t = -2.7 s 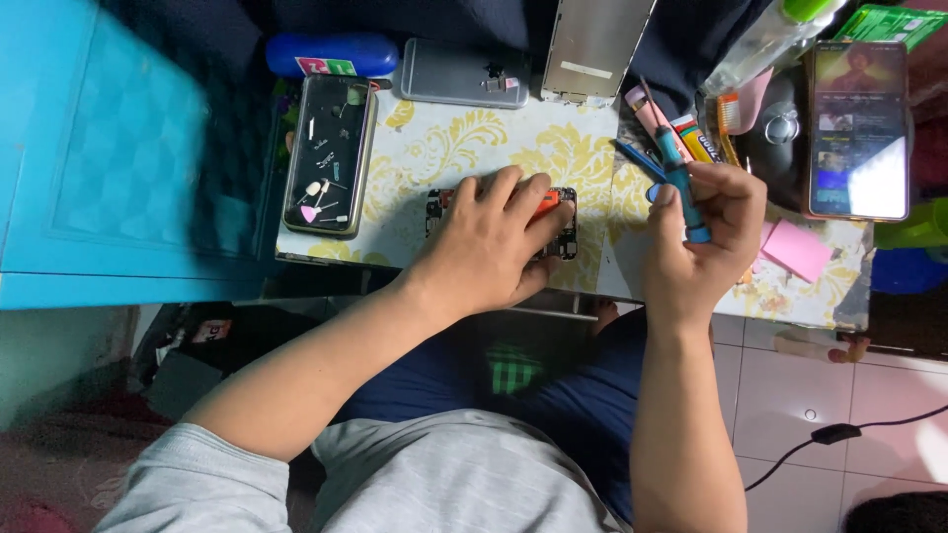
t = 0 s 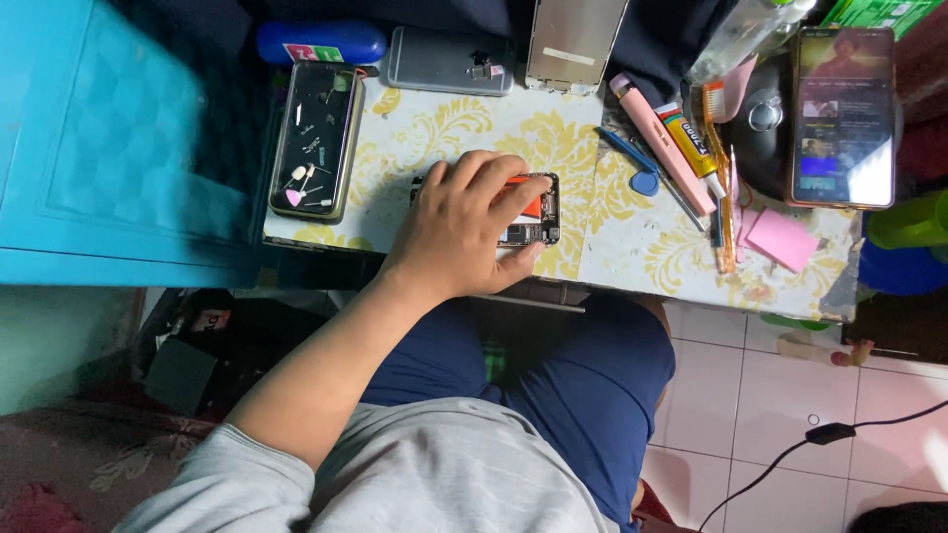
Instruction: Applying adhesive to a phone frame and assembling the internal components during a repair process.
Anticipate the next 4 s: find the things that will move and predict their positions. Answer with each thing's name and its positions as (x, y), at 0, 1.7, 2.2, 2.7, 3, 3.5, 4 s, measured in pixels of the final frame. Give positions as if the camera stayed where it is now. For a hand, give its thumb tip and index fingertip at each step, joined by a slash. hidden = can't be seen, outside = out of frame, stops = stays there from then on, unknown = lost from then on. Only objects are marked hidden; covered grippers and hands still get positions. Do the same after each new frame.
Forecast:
teal precision screwdriver: hidden hidden hidden hidden (712, 438) (623, 260) (654, 185)
left hand: (540, 245)/(549, 181) (538, 244)/(551, 189) (536, 245)/(544, 193) (526, 244)/(534, 195) (534, 248)/(534, 192) (535, 243)/(535, 190) (539, 233)/(541, 183)

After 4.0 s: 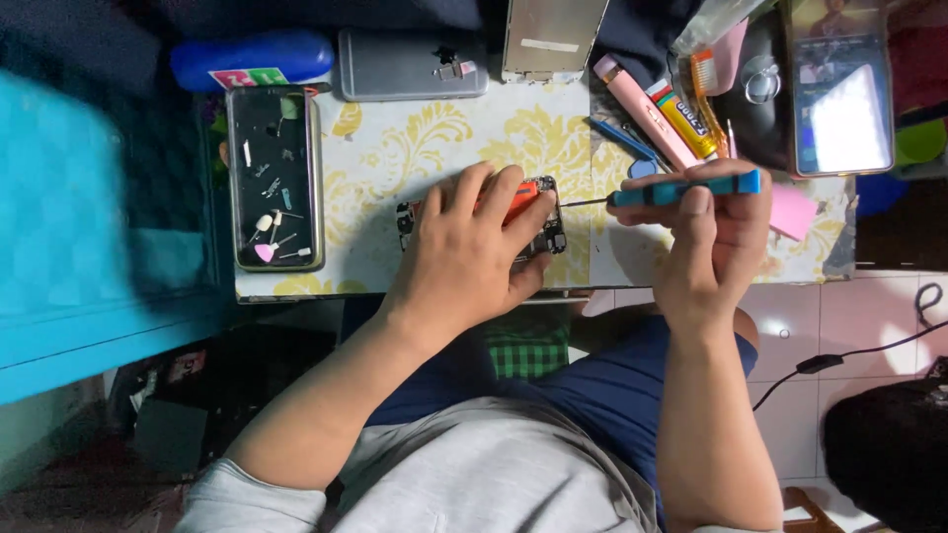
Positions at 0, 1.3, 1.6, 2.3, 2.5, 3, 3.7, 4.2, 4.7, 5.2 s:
opened phone frame with orange battery: (481, 222) (495, 226) (529, 243) (543, 239) (541, 247) (540, 245) (532, 231) (534, 231) (541, 235) (542, 234)
teal precision screwdriver: (674, 191) (646, 226) (646, 210) stops
blue plastic pry tool: (622, 139) (622, 139) (622, 139) (619, 216) (618, 240) (598, 206) (550, 191) (552, 191) (539, 201) (523, 202)
left hand: (548, 248)/(544, 195) (547, 252)/(539, 199) (561, 234)/(520, 181) (513, 228)/(515, 167) (507, 238)/(490, 178) (513, 257)/(485, 192) (487, 265)/(466, 247) (477, 280)/(469, 233) (461, 285)/(455, 238) (455, 284)/(448, 237)
right hand: (701, 196)/(694, 180) (637, 237)/(663, 224) (636, 172)/(656, 142) (642, 179)/(649, 172) (628, 246)/(631, 242) (603, 209)/(605, 205) (555, 196)/(553, 188) (555, 196)/(553, 191) (541, 201)/(535, 198) (536, 202)/(534, 204)

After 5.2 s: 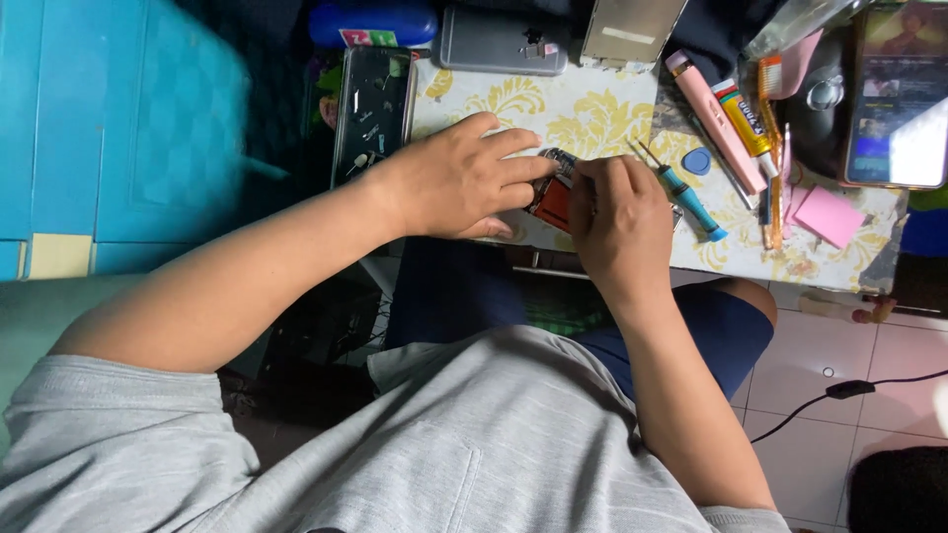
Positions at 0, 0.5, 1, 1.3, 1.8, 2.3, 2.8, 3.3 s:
left hand: (506, 238)/(507, 195) (508, 239)/(508, 193) (466, 272)/(507, 195) (473, 260)/(511, 196) (487, 265)/(516, 194) (496, 266)/(517, 193) stops

